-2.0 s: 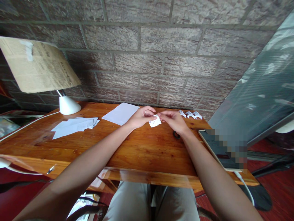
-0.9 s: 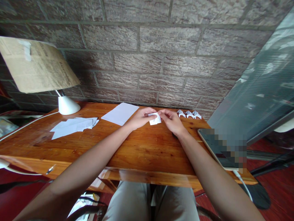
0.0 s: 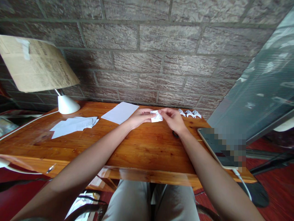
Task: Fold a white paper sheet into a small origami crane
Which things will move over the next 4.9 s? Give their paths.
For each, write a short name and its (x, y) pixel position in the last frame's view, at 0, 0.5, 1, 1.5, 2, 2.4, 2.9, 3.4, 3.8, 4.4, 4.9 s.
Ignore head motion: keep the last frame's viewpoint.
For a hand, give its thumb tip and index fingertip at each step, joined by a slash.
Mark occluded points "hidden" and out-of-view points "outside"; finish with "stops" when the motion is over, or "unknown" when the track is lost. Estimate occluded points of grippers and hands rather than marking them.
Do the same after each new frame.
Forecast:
small folded white origami paper: (157, 117) (157, 115) (157, 113) (157, 111) (156, 112) (156, 112) (156, 113) (156, 112) (154, 111) (152, 112) (155, 118)
left hand: (157, 115)/(158, 113) (157, 116)/(159, 111) (155, 112)/(154, 110) (154, 110)/(154, 107) (155, 111)/(155, 108) (156, 111)/(155, 110) (157, 114)/(155, 111) (156, 112)/(157, 109) (156, 111)/(155, 109) (155, 110)/(154, 108) (160, 117)/(156, 118)
right hand: (159, 111)/(157, 114) (160, 109)/(159, 112) (160, 109)/(160, 111) (161, 108)/(160, 111) (159, 110)/(159, 111) (159, 110)/(160, 113) (159, 110)/(159, 113) (161, 109)/(158, 114) (160, 109)/(159, 111) (170, 114)/(168, 115) (202, 128)/(198, 126)

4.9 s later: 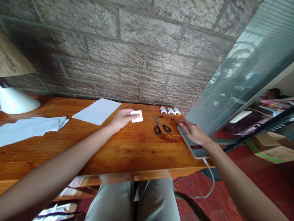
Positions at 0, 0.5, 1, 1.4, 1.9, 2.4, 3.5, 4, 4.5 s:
left hand: (142, 115)/(139, 115) (141, 117)/(139, 116) (141, 118)/(139, 118) (141, 118)/(139, 118) (141, 118)/(139, 118) (141, 117)/(139, 116) (138, 108)/(137, 114) (140, 112)/(139, 112) (141, 113)/(140, 112)
right hand: (181, 124)/(177, 122) (198, 133)/(195, 130) (197, 134)/(195, 129) (195, 133)/(193, 128) (196, 133)/(194, 128) (183, 127)/(181, 123) (138, 119)/(139, 121) (138, 117)/(138, 119) (141, 115)/(141, 112)

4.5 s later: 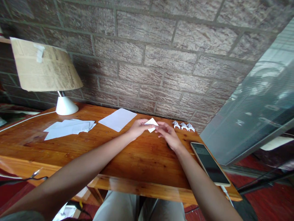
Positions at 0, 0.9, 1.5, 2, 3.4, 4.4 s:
left hand: (155, 126)/(154, 125) (159, 128)/(157, 127) (160, 129)/(158, 128) (159, 130)/(158, 129) (157, 126)/(156, 124) (156, 123)/(154, 123)
right hand: (156, 128)/(155, 125) (158, 127)/(157, 125) (158, 127)/(157, 128) (161, 124)/(157, 127) (158, 126)/(156, 125) (157, 127)/(154, 125)

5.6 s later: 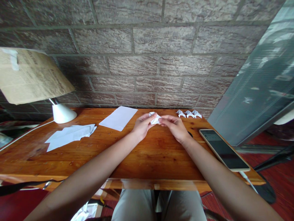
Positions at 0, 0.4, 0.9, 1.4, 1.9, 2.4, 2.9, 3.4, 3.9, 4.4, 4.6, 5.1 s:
small folded white origami paper: (155, 118) (154, 119) (156, 123) (155, 121) (156, 123) (155, 123) (157, 120) (156, 121) (158, 122) stops
left hand: (158, 113)/(156, 115) (158, 113)/(156, 115) (159, 117)/(158, 118) (158, 116)/(157, 118) (159, 117)/(157, 120) (158, 116)/(156, 116) (158, 118)/(156, 114) (159, 120)/(157, 116) (160, 120)/(159, 117) (161, 122)/(160, 116) (161, 122)/(160, 116) (160, 119)/(159, 116)
right hand: (159, 120)/(157, 119) (160, 121)/(158, 119) (159, 121)/(158, 125) (160, 120)/(158, 123) (159, 122)/(159, 127) (159, 124)/(158, 125) (162, 121)/(161, 121) (161, 121)/(160, 120) (162, 120)/(162, 119) (161, 121)/(161, 125) stops

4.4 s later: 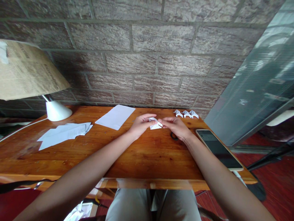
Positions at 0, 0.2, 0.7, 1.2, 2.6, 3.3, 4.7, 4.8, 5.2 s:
left hand: (158, 122)/(157, 116) (158, 121)/(157, 115) (157, 118)/(156, 116) stops

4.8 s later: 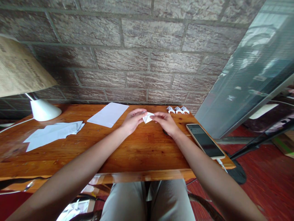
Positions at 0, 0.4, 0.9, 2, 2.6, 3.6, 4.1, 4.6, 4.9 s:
left hand: (148, 113)/(146, 111) (150, 114)/(148, 112) (152, 117)/(150, 115) (152, 115)/(151, 114) (150, 114)/(148, 112) (149, 112)/(148, 108) (150, 113)/(147, 111) stops
right hand: (150, 117)/(150, 117) (153, 113)/(153, 117) (152, 115)/(152, 116) (153, 112)/(154, 119) (152, 113)/(153, 118) (151, 114)/(154, 121) (152, 114)/(154, 112) (153, 116)/(152, 111) (151, 116)/(149, 112)

